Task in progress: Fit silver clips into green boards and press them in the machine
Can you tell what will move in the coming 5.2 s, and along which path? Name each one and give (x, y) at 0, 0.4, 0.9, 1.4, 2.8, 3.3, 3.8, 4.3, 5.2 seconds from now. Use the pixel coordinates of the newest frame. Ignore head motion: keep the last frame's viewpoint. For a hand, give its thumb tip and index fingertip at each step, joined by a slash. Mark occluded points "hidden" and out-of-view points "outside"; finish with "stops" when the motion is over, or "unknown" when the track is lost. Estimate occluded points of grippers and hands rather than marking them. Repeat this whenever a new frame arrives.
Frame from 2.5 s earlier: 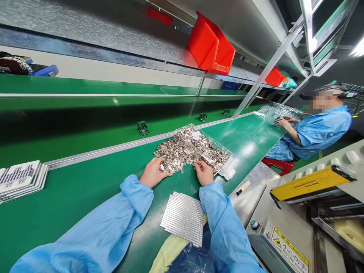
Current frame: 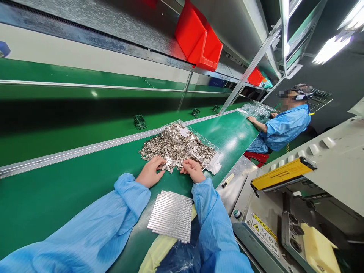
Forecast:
left hand: (163, 170)/(168, 164) (164, 170)/(168, 165) (164, 169)/(168, 163) (166, 170)/(168, 167) (167, 168)/(163, 174) (171, 177)/(173, 172) (172, 175)/(174, 168) (166, 169)/(168, 170) (164, 168)/(161, 172)

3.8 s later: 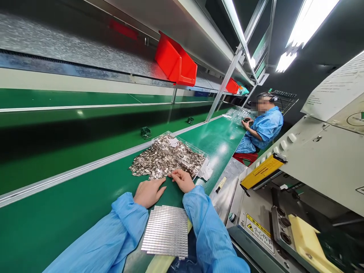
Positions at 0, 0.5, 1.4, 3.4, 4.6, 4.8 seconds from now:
small silver clip: hidden hidden (173, 175) (173, 175) (157, 261) (156, 266)
left hand: (164, 187)/(166, 180) (158, 182)/(160, 183) (155, 181)/(153, 186) unknown
right hand: (171, 175)/(172, 176) (175, 172)/(175, 173) (174, 172)/(173, 173) (171, 172)/(176, 175) (159, 264)/(158, 269) (157, 263)/(157, 272)

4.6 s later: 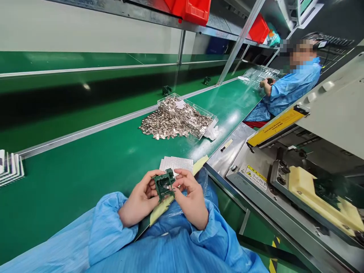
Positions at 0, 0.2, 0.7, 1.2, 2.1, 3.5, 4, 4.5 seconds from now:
green plastic board: (164, 184) (165, 187) (166, 188) (163, 187) (186, 201) (188, 167) stops
small silver clip: (169, 187) (169, 189) (170, 191) (167, 192) (185, 207) hidden hidden hidden
left hand: (168, 195)/(163, 175) (168, 196)/(164, 178) (164, 193)/(165, 178) (163, 189)/(163, 178) (180, 207)/(182, 190) (187, 172)/(184, 160) (185, 171)/(185, 160) (185, 174)/(186, 162)
right hand: (172, 188)/(171, 190) (170, 188)/(170, 192) (169, 188)/(171, 192) (167, 187)/(170, 188) (186, 201)/(193, 204) (184, 193)/(185, 198) (201, 181)/(199, 181) (189, 172)/(187, 171)

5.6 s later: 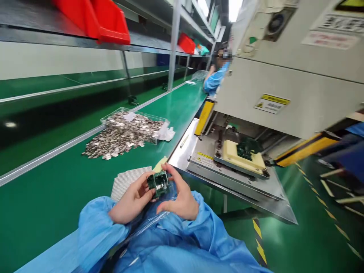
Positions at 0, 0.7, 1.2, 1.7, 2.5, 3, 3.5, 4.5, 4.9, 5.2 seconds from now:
green plastic board: (159, 183) (344, 175) (274, 147) (203, 134) stops
green plastic board: (248, 147) (250, 146) (192, 178) (193, 174) (196, 172) hidden hidden (70, 129) stops
green plastic board: hidden hidden hidden hidden hidden hidden hidden hidden outside (71, 185)
small silver clip: hidden hidden hidden hidden hidden hidden hidden hidden (136, 141) (135, 151)
left hand: (157, 188)/(160, 173) (260, 153)/(249, 135) (200, 181)/(195, 166) (199, 180)/(197, 164) (195, 184)/(194, 165) unknown
right hand: (158, 212)/(167, 166) (297, 191)/(297, 173) (244, 149)/(248, 140) (295, 198)/(285, 195) (285, 196)/(276, 193) (180, 162)/(179, 167) (139, 144)/(142, 145) (137, 141)/(143, 140) (131, 140)/(140, 140) (132, 149)/(139, 149)

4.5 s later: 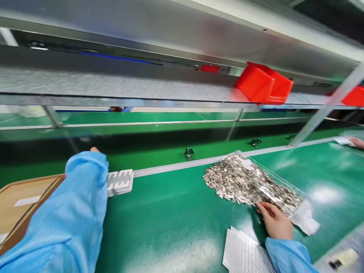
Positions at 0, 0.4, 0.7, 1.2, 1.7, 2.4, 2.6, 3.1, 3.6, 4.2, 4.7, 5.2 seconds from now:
green plastic board: hidden (143, 148) (204, 212) (212, 235) outside outside outside outside outside (270, 262) (267, 258) (267, 260)
small silver clip: hidden (259, 206) (273, 229) outside outside outside outside outside hidden hidden hidden hidden
right hand: (256, 204)/(259, 204) (259, 203)/(261, 206) (277, 228)/(274, 229) outside outside outside outside outside outside outside outside outside

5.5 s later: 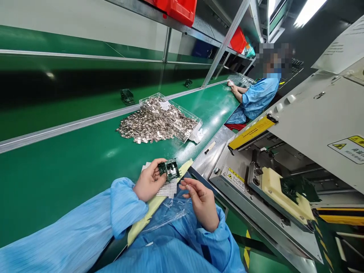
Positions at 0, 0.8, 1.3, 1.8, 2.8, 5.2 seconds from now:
green plastic board: (297, 187) (297, 187) (297, 187) (297, 187) (311, 193) hidden
green plastic board: (169, 169) (170, 170) (172, 172) (173, 175) (348, 238) hidden
left hand: (168, 174)/(167, 163) (169, 175)/(168, 163) (168, 177)/(171, 166) (171, 180)/(171, 167) (319, 202)/(309, 175) unknown
right hand: (185, 185)/(182, 180) (179, 180)/(177, 178) (172, 175)/(172, 177) (176, 176)/(179, 178) (360, 254)/outside (178, 184)/(185, 156)

